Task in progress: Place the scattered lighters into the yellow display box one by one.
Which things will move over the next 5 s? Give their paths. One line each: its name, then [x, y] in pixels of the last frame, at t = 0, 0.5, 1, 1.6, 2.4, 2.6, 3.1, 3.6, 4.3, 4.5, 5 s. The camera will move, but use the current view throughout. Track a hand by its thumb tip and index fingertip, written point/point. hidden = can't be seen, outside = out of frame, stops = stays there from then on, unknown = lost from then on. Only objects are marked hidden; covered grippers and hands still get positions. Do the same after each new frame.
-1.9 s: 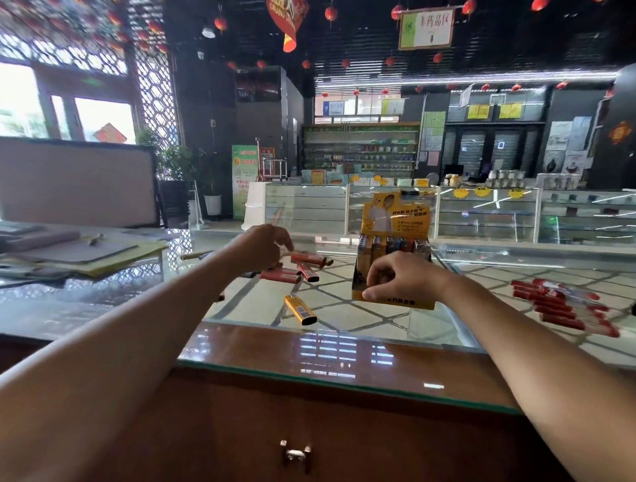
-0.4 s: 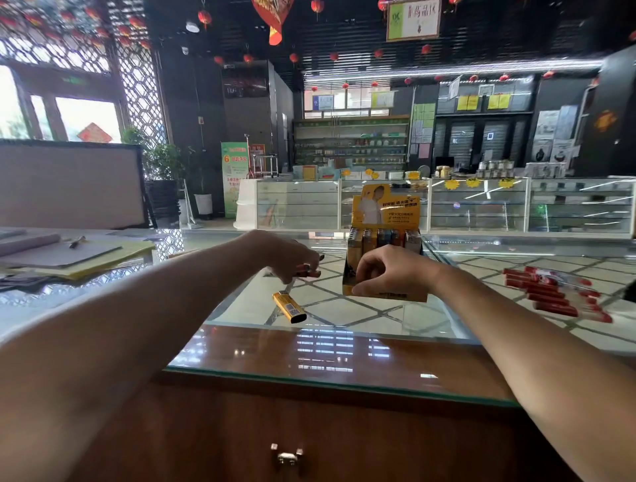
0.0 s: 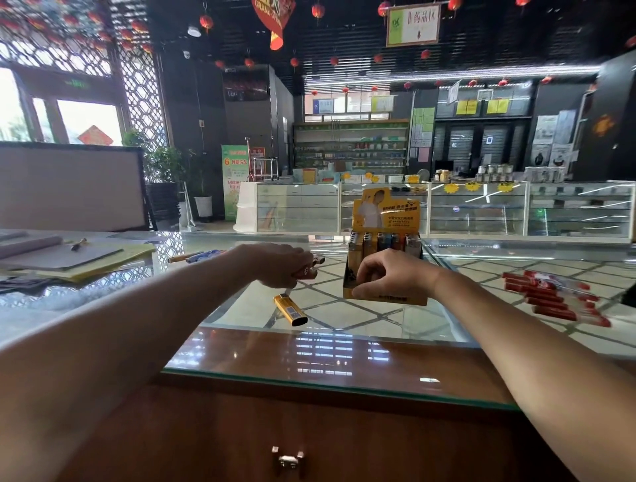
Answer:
orange-red lighter: hidden hidden [322, 211] [357, 214] [358, 226] [358, 230] [359, 240] [363, 238] [359, 237] [355, 235] [353, 223]
orange-red lighter: hidden hidden hidden hidden hidden hidden [349, 242] [354, 239] [349, 239] [343, 236] [335, 225]
orange-red lighter: hidden hidden hidden [340, 228] [341, 232] [340, 235] [338, 240] [345, 242] [338, 239] [333, 236] [323, 226]
left hand: [298, 277]/[304, 267] [305, 264]/[302, 260] [324, 220]/[321, 227] [358, 218]/[364, 223] [363, 220]/[372, 232] [364, 218]/[376, 240] [364, 226]/[376, 238] [361, 217]/[382, 239] [362, 231]/[376, 237] [357, 227]/[373, 228] [345, 218]/[358, 217]
right hand: [350, 291]/[356, 284] [349, 288]/[355, 284] [349, 284]/[355, 282] [334, 268]/[360, 189] [339, 261]/[359, 192] [337, 262]/[354, 197] [338, 270]/[346, 210] [337, 268]/[345, 205] [336, 272]/[346, 199] [347, 262]/[358, 195] [349, 245]/[366, 214]

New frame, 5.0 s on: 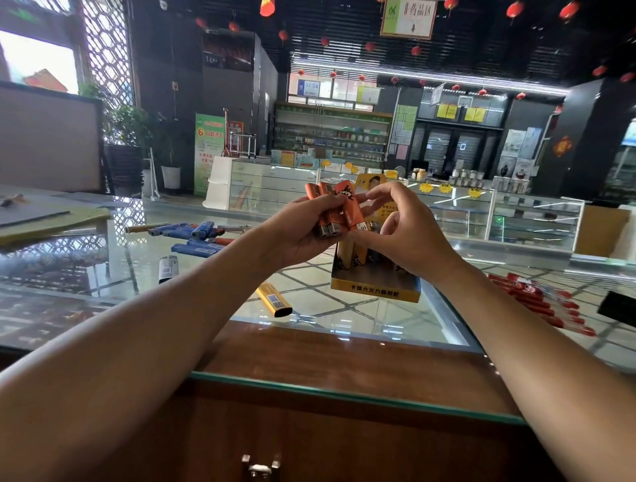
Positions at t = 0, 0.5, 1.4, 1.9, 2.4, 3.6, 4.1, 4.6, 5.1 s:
orange-red lighter: [352, 207] [356, 196] [393, 225] [389, 243] [389, 247] hidden hidden [388, 250] hidden
orange-red lighter: [330, 207] [327, 208] [318, 228] [322, 234] [323, 235] [342, 222] [353, 222] [351, 212] [354, 233]
orange-red lighter: [317, 207] [315, 207] [308, 228] [312, 233] [314, 234] [327, 214] [336, 226] [320, 209] [325, 211]
left hand: [343, 201]/[356, 202] [344, 203]/[352, 200] [328, 228]/[330, 229] [333, 236]/[334, 239] [335, 237]/[336, 241] [337, 229]/[344, 230] [353, 238]/[360, 233] [349, 215]/[344, 218] [352, 219]/[345, 228]
right hand: [347, 231]/[366, 199] [369, 209]/[378, 210] [398, 202]/[399, 205] [395, 221]/[397, 218] [390, 227]/[395, 224] [356, 212]/[353, 204] [356, 220]/[356, 215] [380, 215]/[377, 207] [365, 216]/[364, 215]

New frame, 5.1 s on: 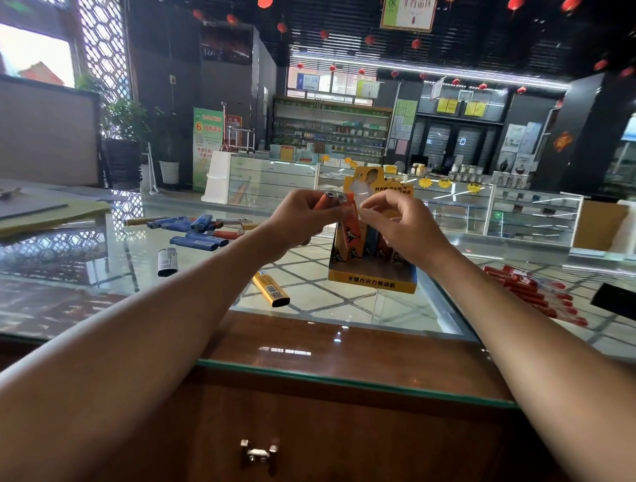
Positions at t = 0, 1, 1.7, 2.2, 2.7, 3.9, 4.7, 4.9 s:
orange-red lighter: [351, 225] [382, 229] [385, 241] [385, 241] [384, 248] [384, 248] hidden hidden
orange-red lighter: [322, 203] [327, 212] [328, 214] [329, 215] [333, 218] [345, 203] [351, 204] [361, 202]
left hand: [349, 211]/[342, 219] [347, 213]/[335, 229] [346, 218]/[337, 234] [347, 219]/[338, 236] [351, 227]/[340, 240] [342, 204]/[344, 202] [353, 213]/[345, 210] [342, 210]/[337, 211]
right hand: [362, 208]/[361, 207] [389, 198]/[386, 201] [386, 219]/[385, 218] [389, 221]/[388, 217] [361, 213]/[360, 205] [362, 215]/[367, 219] [353, 223]/[356, 195] [359, 221]/[365, 176]

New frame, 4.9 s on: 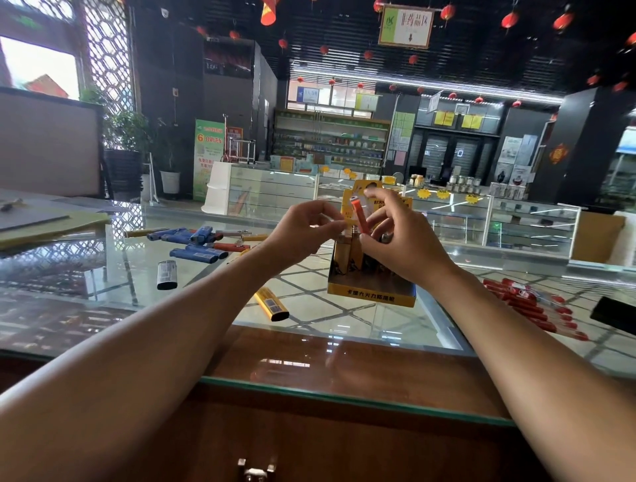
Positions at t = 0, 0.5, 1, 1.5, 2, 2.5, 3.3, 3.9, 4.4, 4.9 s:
orange-red lighter: [361, 217] [372, 222] [376, 231] [382, 247] [386, 254] [387, 255] [386, 255] [392, 251] stops
left hand: [342, 224]/[337, 225] [333, 240]/[333, 230] [338, 232]/[344, 230] [337, 234]/[343, 231] [337, 234]/[343, 229] [336, 235]/[342, 229] [337, 235]/[341, 230] [337, 236]/[342, 231] [337, 239]/[346, 229] [326, 240]/[339, 220]
right hand: [358, 235]/[364, 191] [369, 236]/[371, 192] [375, 230]/[376, 200] [381, 231]/[380, 218] [385, 239]/[382, 228] [387, 239]/[383, 230] [387, 237]/[383, 231] [369, 236]/[366, 231] [333, 292]/[331, 269] [339, 293]/[333, 277]

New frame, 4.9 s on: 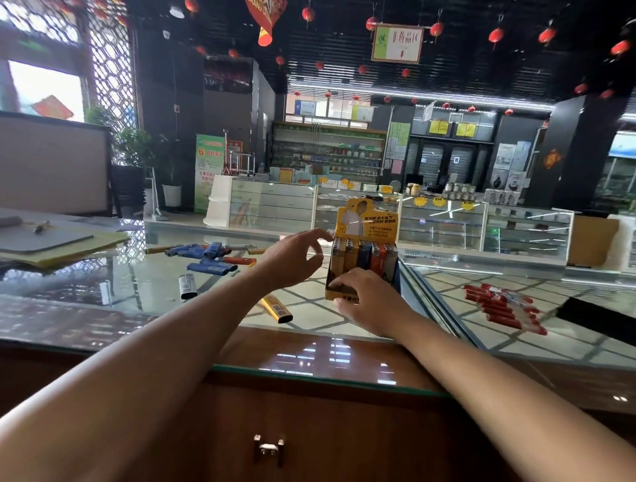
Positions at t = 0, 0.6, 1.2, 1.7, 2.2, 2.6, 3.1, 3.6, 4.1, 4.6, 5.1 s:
blue lighter: [207, 268] [207, 268] [207, 268] [207, 268] [225, 276] [231, 273] [232, 269] [228, 260] [247, 241] [333, 245] [328, 261]
silver-grey lighter: [188, 287] hidden hidden [193, 285] [215, 282] [233, 279] [230, 276] [224, 264] [238, 247] [322, 247] [315, 257]
left hand: [322, 253]/[333, 235] [257, 280]/[284, 281] [238, 271]/[232, 270] [185, 269]/[210, 254] [226, 274]/[230, 265] [222, 287]/[236, 272] [219, 289]/[231, 270] [216, 282]/[223, 258] [255, 252]/[248, 246] [337, 255]/[330, 239] [334, 274]/[327, 264]

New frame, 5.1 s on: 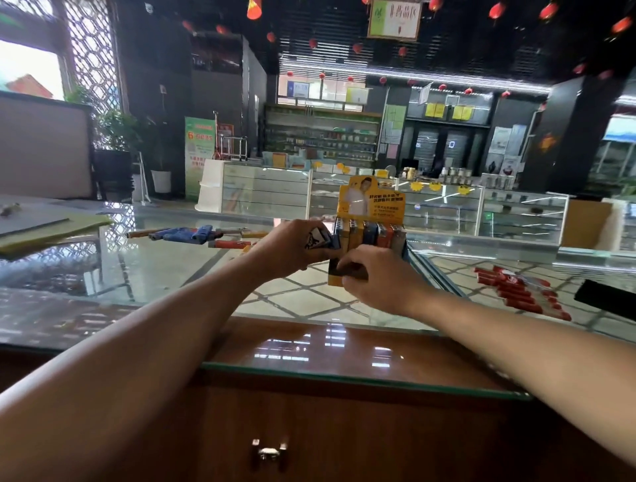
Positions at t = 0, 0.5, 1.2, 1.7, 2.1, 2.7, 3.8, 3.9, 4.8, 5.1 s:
blue lighter: [333, 241] [340, 243] [342, 240] [353, 253] [369, 243] [369, 245] [367, 246] stops
silver-grey lighter: [318, 238] [324, 240] [307, 229] [317, 234] [313, 239] [316, 243] [316, 243] [316, 244] [318, 244] [324, 243]
left hand: [339, 257]/[330, 246] [340, 261]/[339, 248] [330, 242]/[325, 239] [342, 247]/[332, 246] [333, 247]/[326, 250] [334, 250]/[328, 252] [335, 250]/[329, 253] [335, 250]/[328, 253] [333, 252]/[329, 253] [342, 254]/[334, 253]
right hand: [343, 275]/[335, 266] [349, 247]/[343, 235] [361, 248]/[359, 245] [350, 251]/[347, 234] [373, 229]/[370, 218] [377, 234]/[376, 224] [383, 231]/[375, 228] [382, 230]/[373, 228] [374, 238]/[370, 223] [355, 241]/[350, 226]

